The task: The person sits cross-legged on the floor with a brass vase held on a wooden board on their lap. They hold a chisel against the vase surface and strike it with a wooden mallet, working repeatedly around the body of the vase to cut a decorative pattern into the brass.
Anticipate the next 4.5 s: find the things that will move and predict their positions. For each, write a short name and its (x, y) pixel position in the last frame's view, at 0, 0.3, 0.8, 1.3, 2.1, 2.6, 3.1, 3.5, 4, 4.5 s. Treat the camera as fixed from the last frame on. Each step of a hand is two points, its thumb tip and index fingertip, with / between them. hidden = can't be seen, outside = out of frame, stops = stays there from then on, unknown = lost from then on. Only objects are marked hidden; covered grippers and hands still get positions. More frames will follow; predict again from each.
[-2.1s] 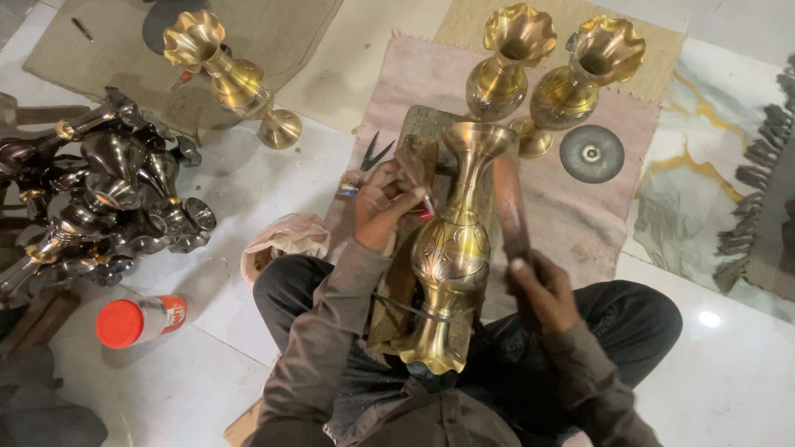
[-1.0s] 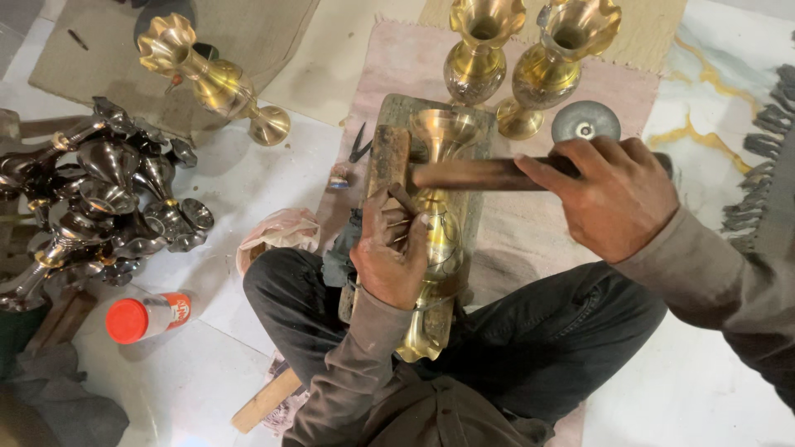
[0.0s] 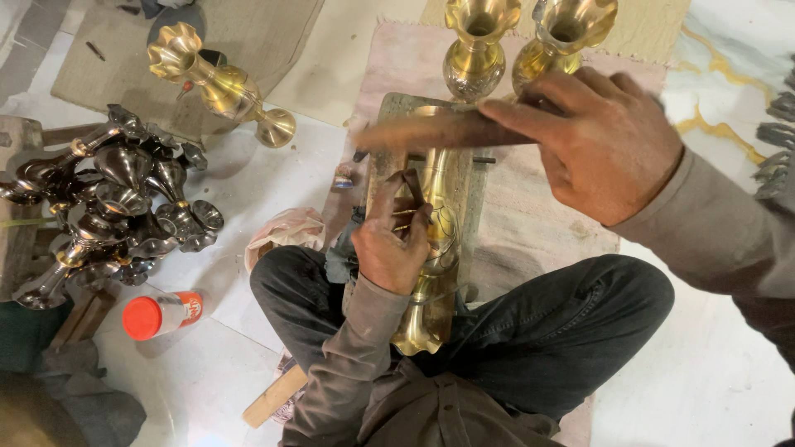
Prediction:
wooden stick mallet: (491, 127) (506, 133) (533, 167) (535, 179) (538, 191) (550, 209) (559, 213) (554, 227) (571, 215) (570, 224)
small metal chisel: (415, 190) (418, 194) (428, 203) (443, 207) (452, 211) (460, 215) (464, 218) (465, 222) (467, 224) (469, 227)
left hand: (423, 209)/(404, 171) (430, 214)/(405, 175) (436, 226)/(417, 186) (443, 231)/(434, 186) (451, 234)/(448, 189) (455, 236)/(464, 191) (454, 239)/(468, 196) (457, 242)/(476, 199) (455, 244)/(478, 197) (454, 246)/(480, 204)
right hand: (549, 141)/(498, 109) (567, 150)/(514, 113) (584, 178)/(528, 148) (591, 201)/(549, 164) (586, 222)/(549, 179) (582, 241)/(566, 195) (567, 253)/(581, 204) (569, 264)/(571, 218) (569, 261)/(590, 210) (565, 267)/(584, 225)

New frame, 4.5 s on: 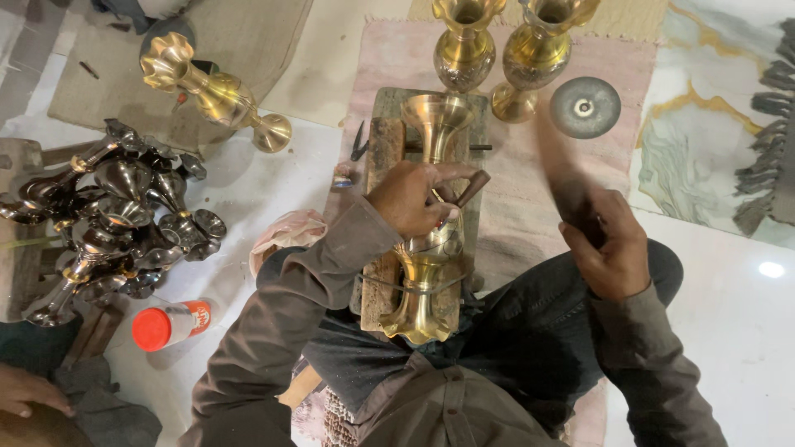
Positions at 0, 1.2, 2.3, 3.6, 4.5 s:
wooden stick mallet: (568, 183) (558, 221) (591, 220) (566, 270) (570, 288)
small metal chisel: (468, 194) (478, 204) (478, 221) (471, 241) (460, 255)
left hand: (455, 214)/(478, 170) (453, 223)/(485, 185) (457, 235)/(499, 203) (443, 243)/(496, 233) (434, 253)/(483, 245)
right hand: (566, 226)/(581, 181) (567, 259)/(566, 211) (553, 274)/(591, 231) (548, 300)/(582, 265) (550, 317)/(584, 288)

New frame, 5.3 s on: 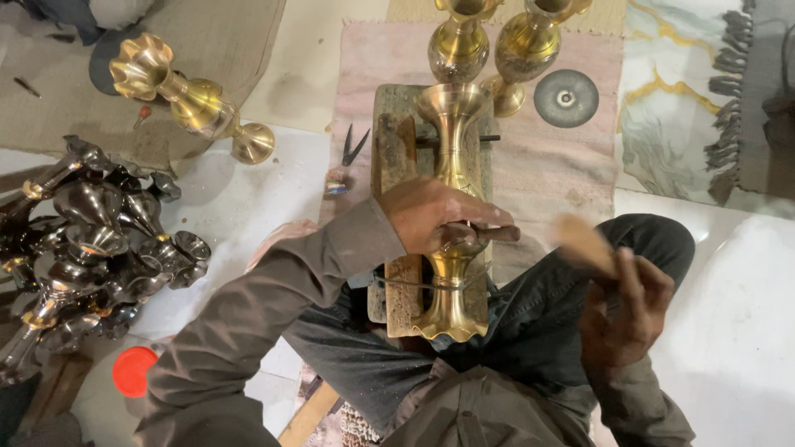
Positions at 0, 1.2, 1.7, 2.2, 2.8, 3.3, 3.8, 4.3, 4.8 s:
wooden stick mallet: (601, 257) (614, 241) (593, 221) (582, 193) (557, 148) (553, 85) (524, 75) (554, 178) (557, 212)
small metal chisel: (492, 233) (474, 231) (455, 230) (417, 213) (435, 171) (436, 169) (442, 164) (478, 160) (501, 165)
left hand: (475, 241)/(515, 225) (449, 242)/(481, 212) (439, 237)/(459, 209) (434, 207)/(425, 174) (451, 188)/(423, 157) (451, 182)/(424, 154) (453, 186)/(431, 151) (478, 180)/(481, 133) (489, 187)/(514, 143)
right hand: (601, 282)/(622, 251) (614, 260)/(629, 222) (616, 242)/(609, 196) (623, 237)/(614, 186) (601, 169)/(555, 135) (592, 95)/(532, 70) (576, 84)/(531, 50) (587, 198)/(560, 161) (585, 239)/(566, 196)

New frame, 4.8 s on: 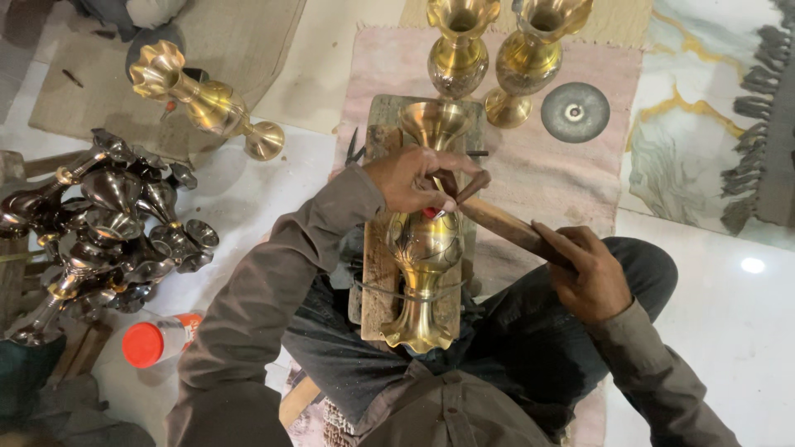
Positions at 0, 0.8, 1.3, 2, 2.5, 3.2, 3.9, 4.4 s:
wooden stick mallet: (528, 238) (576, 190) (537, 136) (486, 89) (495, 120) (496, 137) (498, 164) (555, 158)
small metal chisel: (468, 190) (467, 190) (441, 176) (414, 185) (405, 197) (399, 217) (408, 221) (424, 196)
left hand: (454, 211)/(483, 170) (447, 208)/(474, 169) (439, 200)/(438, 153) (421, 206)/(399, 171) (416, 211)/(392, 180) (418, 218)/(399, 205) (422, 222)/(404, 206) (433, 209)/(418, 184)
right hand: (555, 268)/(537, 224) (573, 232)/(574, 183) (564, 176)/(546, 122) (541, 119)/(506, 63) (532, 118)/(463, 105) (505, 140)/(442, 132) (534, 167)/(473, 149) (583, 169)/(534, 137)

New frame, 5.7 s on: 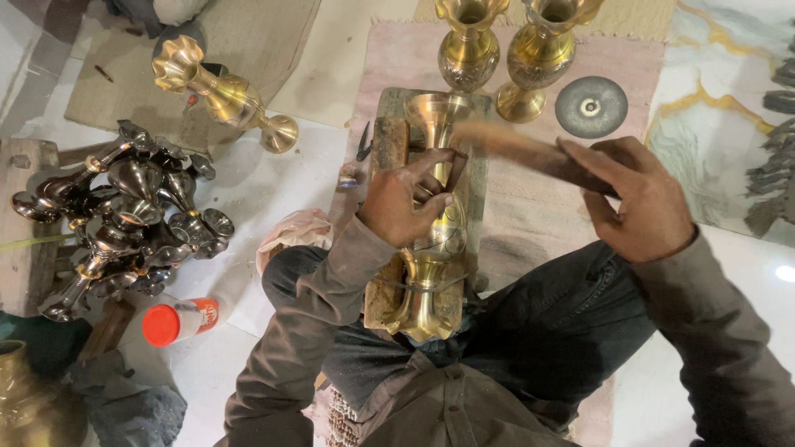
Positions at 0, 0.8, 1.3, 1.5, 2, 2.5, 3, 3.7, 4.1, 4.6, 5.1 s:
wooden stick mallet: (550, 160) (569, 200) (555, 224) (572, 237) (547, 257) (549, 269) (517, 280) (563, 276) (582, 221) (568, 159) (520, 158)
small metal chisel: (453, 176) (471, 186) (483, 200) (484, 206) (487, 221) (485, 232) (487, 212) (484, 222) (479, 200) (460, 185) (451, 180)
left hand: (449, 200)/(452, 150) (454, 205)/(478, 159) (459, 217)/(493, 184) (464, 223)/(504, 192) (460, 229)/(497, 210) (460, 236)/(495, 226) (462, 221)/(506, 197) (458, 229)/(501, 213) (459, 215)/(491, 182) (454, 201)/(464, 157) (445, 200)/(450, 170)
right hand: (588, 195)/(567, 142) (579, 236)/(587, 183) (568, 260)/(584, 216) (560, 271)/(586, 225) (548, 291)/(570, 253) (545, 307)/(567, 270) (518, 311)/(532, 266) (557, 299)/(586, 262) (567, 259)/(587, 211) (565, 206)/(582, 147) (554, 191)/(534, 134)

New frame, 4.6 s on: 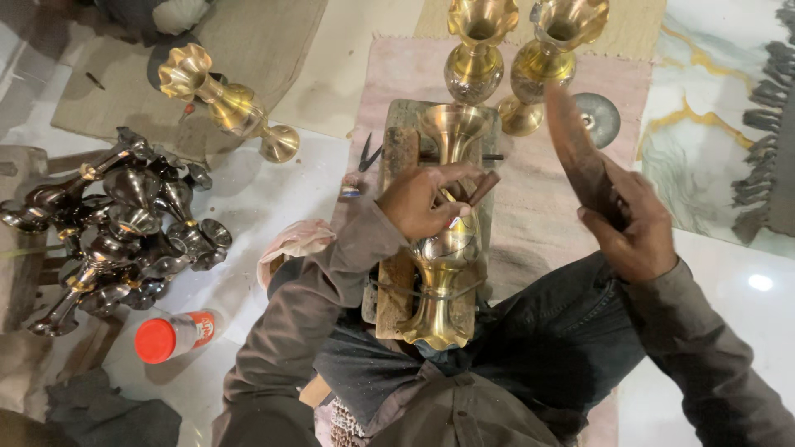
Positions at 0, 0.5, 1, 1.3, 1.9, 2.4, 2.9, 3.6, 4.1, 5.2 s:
wooden stick mallet: (586, 168) (540, 166) (514, 134) (505, 122) (517, 144) (506, 131) (537, 210) (591, 190) (562, 245) (565, 234)
small metal chisel: (479, 192) (470, 188) (442, 188) (434, 205) (428, 204) (439, 194) (468, 189) (489, 195) (487, 178) (491, 209)
left hand: (473, 209)/(484, 165) (464, 208)/(469, 178) (447, 208)/(430, 177) (444, 218)/(422, 187) (439, 219)/(417, 189) (442, 215)/(430, 180) (468, 207)/(467, 161) (474, 216)/(497, 173) (479, 198)/(496, 154) (472, 229)/(499, 195)
right hand: (583, 213)/(600, 156) (572, 198)/(555, 144) (568, 156)/(523, 116) (570, 154)/(524, 108) (556, 159)/(503, 130) (572, 147)/(516, 116) (558, 240)/(538, 196) (587, 231)/(596, 182) (566, 286)/(576, 240) (579, 271)/(595, 225)

